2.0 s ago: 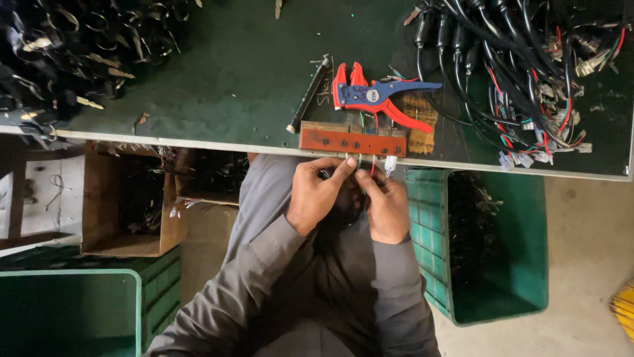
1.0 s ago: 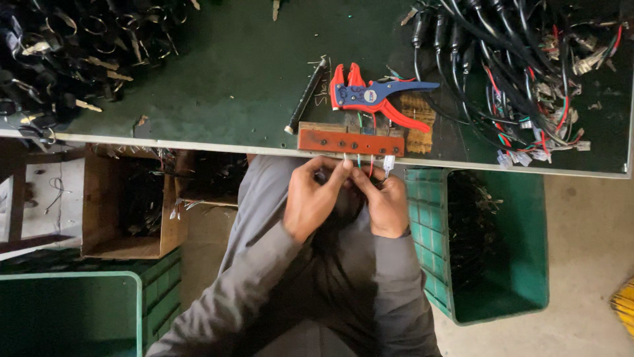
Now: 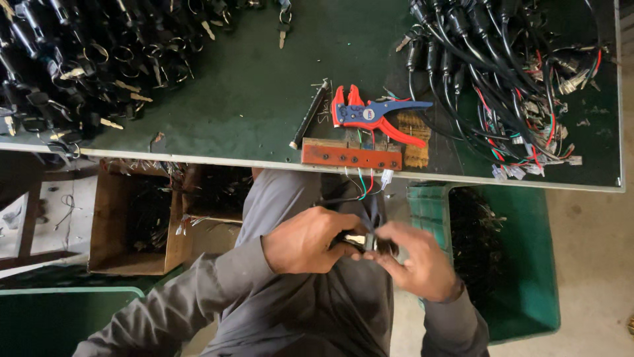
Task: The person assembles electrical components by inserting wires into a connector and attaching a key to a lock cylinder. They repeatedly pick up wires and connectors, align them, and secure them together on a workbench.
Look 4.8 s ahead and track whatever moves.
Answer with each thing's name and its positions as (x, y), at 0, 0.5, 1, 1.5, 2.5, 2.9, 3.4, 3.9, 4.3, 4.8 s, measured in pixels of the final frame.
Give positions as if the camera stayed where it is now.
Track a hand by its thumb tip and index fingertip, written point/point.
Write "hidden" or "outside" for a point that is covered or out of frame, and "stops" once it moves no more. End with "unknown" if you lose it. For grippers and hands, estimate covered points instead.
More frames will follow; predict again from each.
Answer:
black ignition lock with cable and white connector: (349, 241) (351, 236) (349, 228) (347, 228) (353, 238) (359, 246) (360, 256) (360, 254) (359, 254) (356, 247)
pair of black-headed keys on a ring: (378, 244) (391, 254) (387, 241) (402, 243) (375, 243) (386, 250) (386, 258) (385, 257) (383, 256) (380, 253)
left hand: (350, 256)/(362, 238) (358, 260)/(367, 237) (358, 242)/(367, 226) (359, 244)/(370, 224) (354, 252)/(370, 230) (365, 270)/(378, 237) (365, 280)/(377, 246) (362, 277)/(377, 245) (361, 277)/(375, 245) (360, 272)/(374, 243)
right hand: (371, 256)/(376, 243) (374, 259)/(383, 235) (389, 251)/(396, 234) (402, 252)/(413, 246) (375, 261)/(380, 251) (359, 196)/(357, 193) (348, 176)/(347, 180) (350, 176)/(349, 179) (345, 174)/(348, 175) (372, 190)/(355, 194)

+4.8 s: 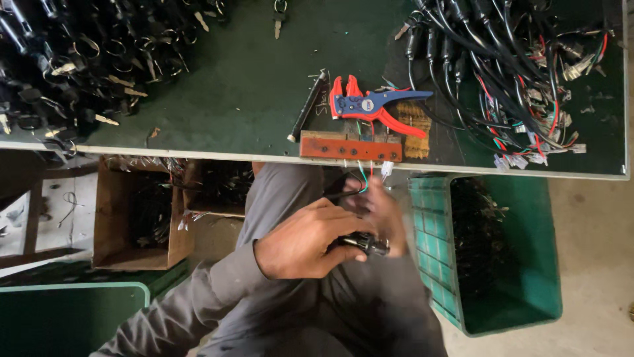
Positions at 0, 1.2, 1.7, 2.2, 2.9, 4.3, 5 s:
black ignition lock with cable and white connector: (355, 240) (548, 256) hidden hidden hidden hidden hidden
black ignition lock with cable and white connector: hidden hidden hidden hidden (349, 286) (315, 219) (317, 215)
left hand: (360, 265)/(373, 236) (335, 237)/(344, 226) unknown
right hand: (370, 182)/(354, 186) (551, 271)/(531, 272) (458, 153)/(452, 145) (400, 236)/(398, 228) (462, 215)/(422, 206) (362, 233)/(365, 222) (356, 224)/(352, 219)

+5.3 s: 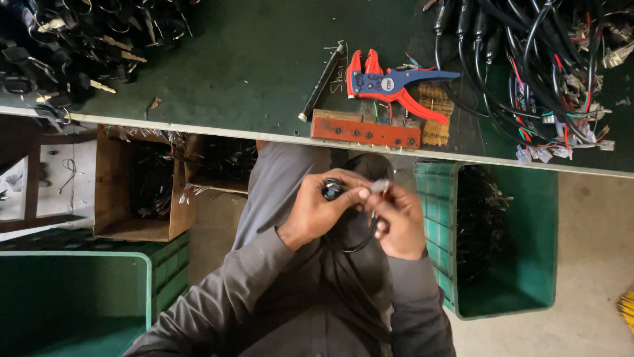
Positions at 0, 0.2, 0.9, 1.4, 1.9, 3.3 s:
black ignition lock with cable and white connector: (333, 192) (324, 173) (329, 163) (327, 161) (337, 162) (341, 160)
left hand: (365, 191)/(368, 186) (356, 169)/(359, 162) (357, 157)/(359, 159) (352, 147)/(354, 151) (361, 155)/(366, 160) (368, 149)/(371, 159)
right hand: (375, 190)/(373, 189) (377, 166)/(381, 168) (375, 156)/(377, 158) (373, 159)/(375, 154) (382, 160)/(387, 165) (406, 154)/(403, 154)

